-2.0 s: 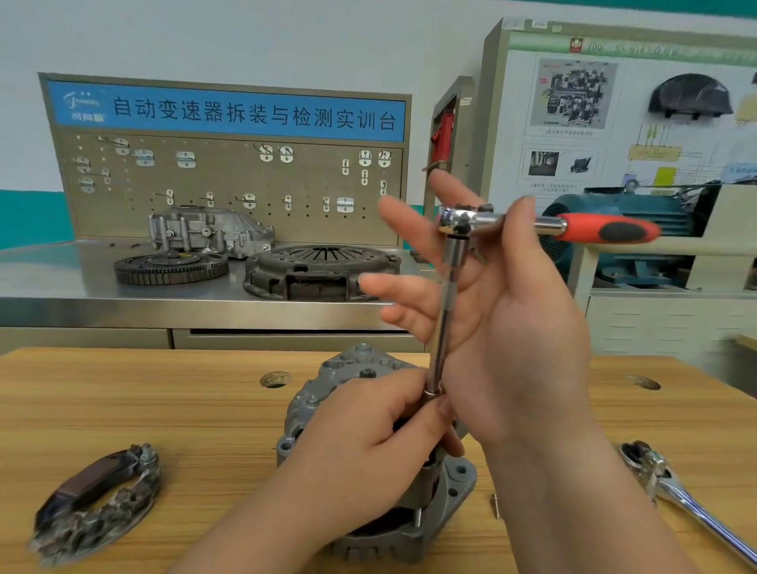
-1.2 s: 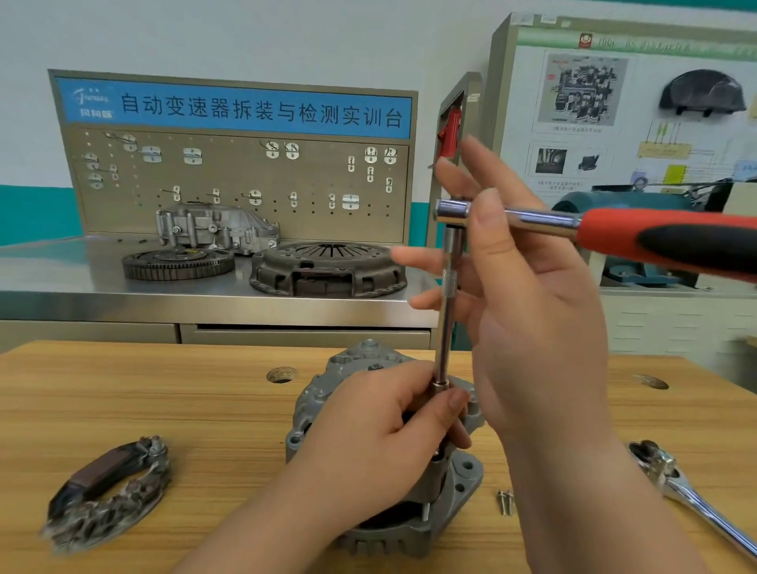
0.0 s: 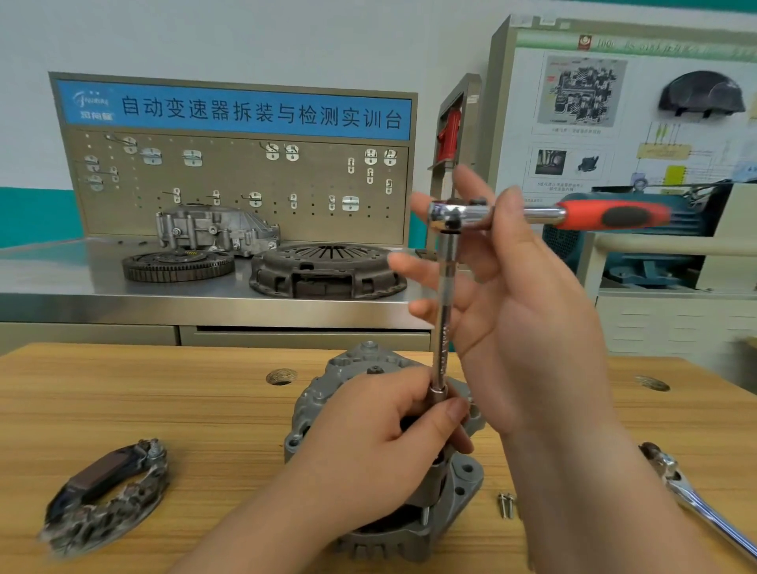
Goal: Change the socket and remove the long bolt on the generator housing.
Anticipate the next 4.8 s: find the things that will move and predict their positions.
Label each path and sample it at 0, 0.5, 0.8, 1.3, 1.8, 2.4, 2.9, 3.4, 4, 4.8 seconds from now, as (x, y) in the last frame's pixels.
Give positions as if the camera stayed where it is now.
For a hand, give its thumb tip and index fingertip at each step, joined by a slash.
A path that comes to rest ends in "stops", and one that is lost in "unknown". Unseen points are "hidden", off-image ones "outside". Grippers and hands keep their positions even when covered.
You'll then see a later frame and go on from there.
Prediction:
red-handled ratchet wrench with extension and socket: (479, 215) (479, 215) (487, 217) (486, 217) (479, 217) (488, 217) (483, 219) (490, 219) (488, 215) (459, 182)
left hand: (464, 399)/(471, 423) (466, 402)/(471, 425) (475, 399)/(481, 426) (473, 398)/(478, 417) (469, 400)/(480, 409) (470, 401)/(488, 413) (474, 408)/(485, 417) (464, 400)/(486, 421) (467, 397)/(477, 418) (433, 363)/(458, 386)
right hand: (503, 184)/(440, 169) (506, 183)/(445, 164) (521, 183)/(444, 159) (521, 193)/(442, 163) (503, 190)/(434, 160) (518, 202)/(427, 177) (513, 202)/(427, 177) (512, 195)/(445, 175) (511, 187)/(439, 175) (479, 188)/(406, 201)

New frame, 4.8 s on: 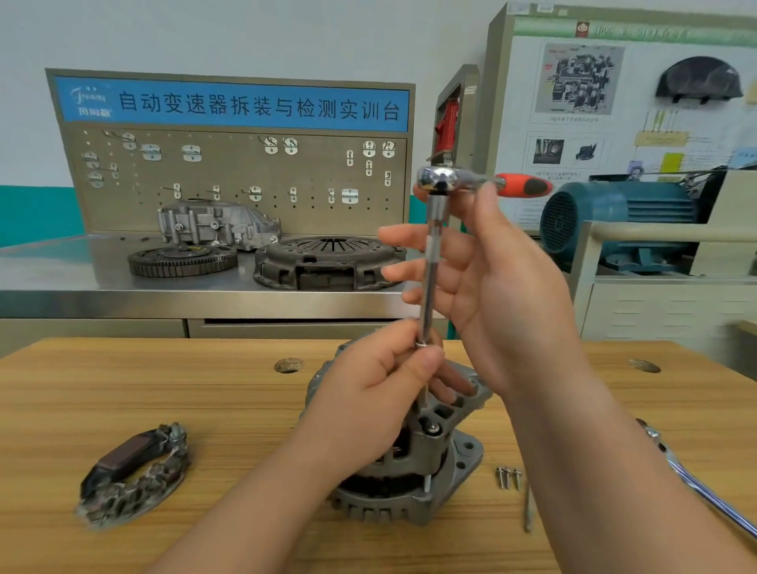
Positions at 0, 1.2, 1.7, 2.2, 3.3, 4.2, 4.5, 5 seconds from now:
red-handled ratchet wrench with extension and socket: (458, 180) (399, 183) (405, 181) (454, 196) (483, 209) (500, 212) (488, 206) (500, 210)
left hand: (436, 345)/(459, 365) (404, 334)/(417, 357) (408, 336)/(421, 362) (459, 362)/(480, 372) (458, 376)/(470, 363) (457, 368)/(467, 370) (459, 372)/(468, 380) (463, 371)/(476, 380)
right hand: (475, 185)/(409, 197) (418, 417)/(436, 429) (422, 417)/(435, 426) (468, 257)/(422, 244) (442, 192)/(422, 156) (467, 204)/(459, 167) (503, 194)/(464, 176) (505, 198)/(483, 179)

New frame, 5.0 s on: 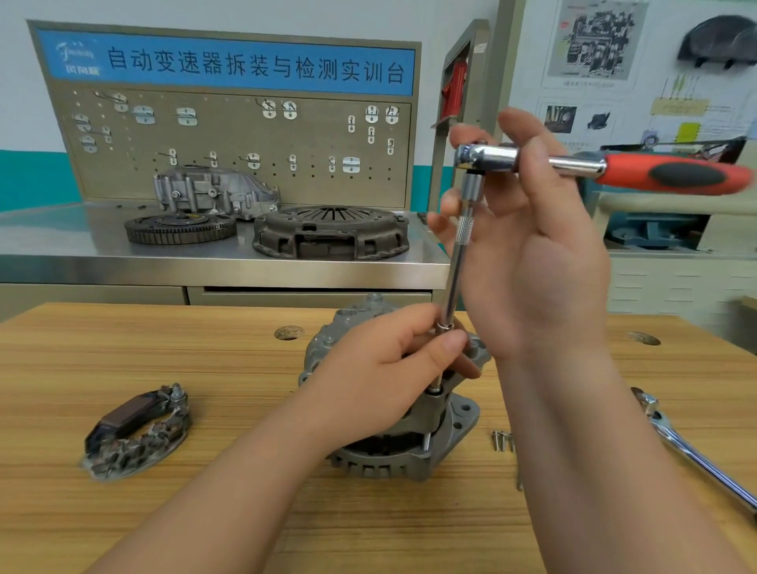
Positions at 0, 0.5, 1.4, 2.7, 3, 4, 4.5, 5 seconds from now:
red-handled ratchet wrench with extension and socket: (509, 160) (497, 157) (504, 158) (510, 160) (508, 159) (525, 161) (514, 163) (523, 130)
left hand: (463, 331)/(476, 341) (463, 331)/(474, 333) (464, 330)/(469, 342) (461, 334)/(474, 338) (464, 334)/(469, 343) (459, 339)/(470, 345) (460, 344)/(470, 345) (463, 323)/(470, 327)
right hand: (515, 146)/(492, 123) (512, 138)/(478, 110) (516, 129)/(494, 83) (529, 139)/(469, 112) (533, 131)/(493, 88) (492, 144)/(492, 83) (480, 132)/(450, 84) (525, 118)/(466, 91)

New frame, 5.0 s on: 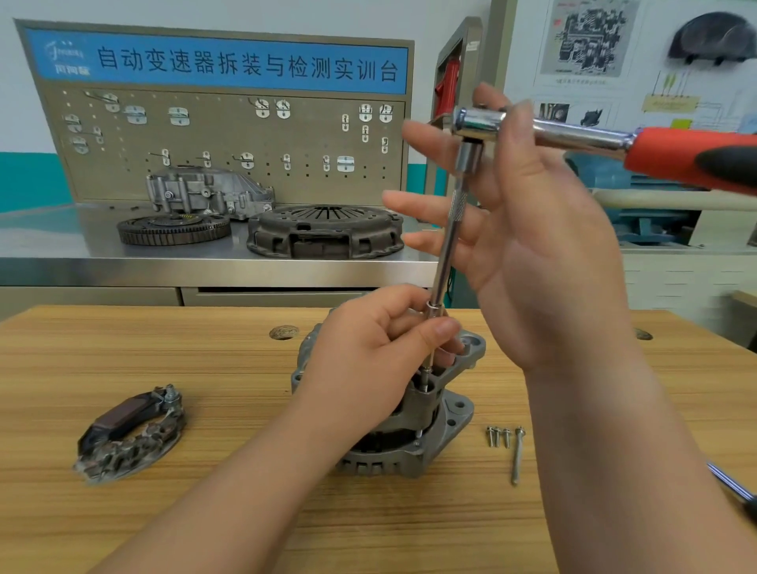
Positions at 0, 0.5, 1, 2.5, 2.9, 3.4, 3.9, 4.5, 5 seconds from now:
red-handled ratchet wrench with extension and socket: (509, 127) (341, 43) (332, 101) (306, 129) (315, 99) (291, 102) (353, 162) (389, 161) (407, 176)
grey metal generator: (383, 388) (383, 388) (383, 388) (386, 392) (380, 406) (372, 414) stops
long steel bolt: (419, 432) (419, 432) (423, 380) (520, 466) (520, 466) (520, 466) (520, 466) hidden hidden
left hand: (454, 320)/(460, 323) (396, 259)/(413, 267) (385, 277)/(397, 281) (386, 281)/(401, 290) (382, 270)/(392, 275) (366, 268)/(372, 274) (384, 318)/(381, 334) (388, 338)/(395, 326) (388, 373)/(399, 340)
right hand: (509, 114)/(452, 88) (399, 374)/(401, 365) (414, 338)/(426, 351) (463, 377)/(439, 318) (425, 448)/(416, 370) (300, 490)/(296, 358) (413, 296)/(412, 244) (371, 172)/(351, 201) (407, 130)/(367, 153)

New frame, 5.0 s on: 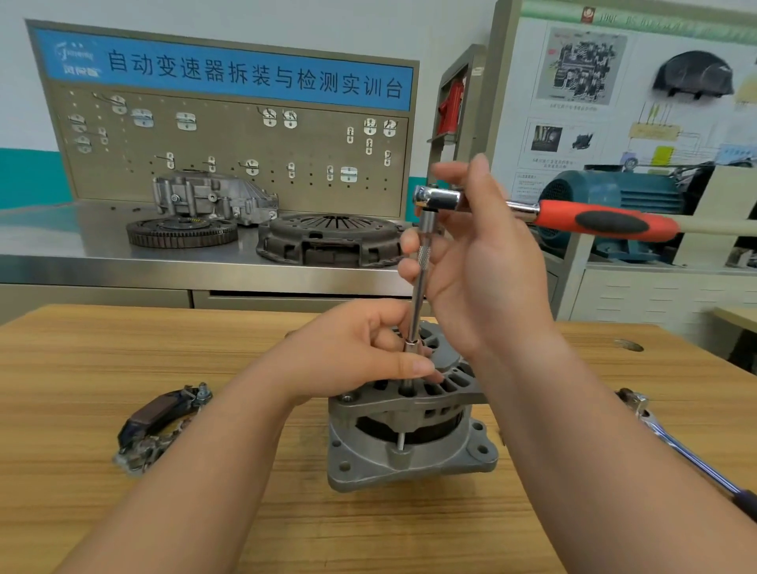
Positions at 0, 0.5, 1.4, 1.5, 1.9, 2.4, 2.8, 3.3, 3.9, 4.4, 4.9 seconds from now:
red-handled ratchet wrench with extension and socket: (459, 200) (481, 208) (490, 212) (484, 211) (479, 209) (468, 203) (502, 207) (506, 210) (493, 213) stops
left hand: (433, 371)/(437, 343) (422, 364)/(438, 355) (445, 363)/(450, 362) (443, 365)/(461, 364) (459, 366)/(435, 379) (456, 346)/(454, 361) (461, 345)/(462, 356) (465, 340)/(470, 361) (468, 350)/(480, 351) (457, 353)/(465, 357) (456, 351)/(466, 358)
right hand: (463, 162)/(428, 180) (480, 173)/(448, 191) (468, 187)/(443, 200) (472, 180)/(438, 200) (454, 194)/(434, 200) (453, 166)/(436, 191) (483, 168)/(448, 190) (490, 188)/(457, 185) (472, 198)/(470, 140) (482, 191)/(485, 146) (474, 194)/(481, 145)

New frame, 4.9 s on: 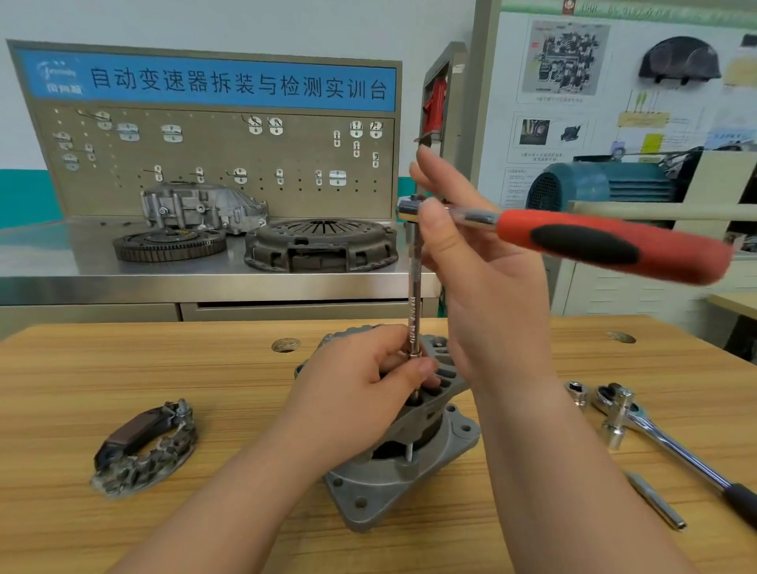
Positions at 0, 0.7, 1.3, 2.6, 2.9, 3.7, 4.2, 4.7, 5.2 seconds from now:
red-handled ratchet wrench with extension and socket: (450, 213) (454, 211) (458, 210) (464, 209) (461, 209) (456, 211) (465, 208) (450, 207) (452, 205)
right hand: (422, 199)/(423, 148) (470, 185)/(420, 160) (469, 180)/(423, 165) (481, 180)/(435, 150) (437, 176)/(431, 128) (425, 192)/(426, 137) (437, 191)/(435, 146) (425, 190)/(419, 140) (440, 180)/(424, 142)

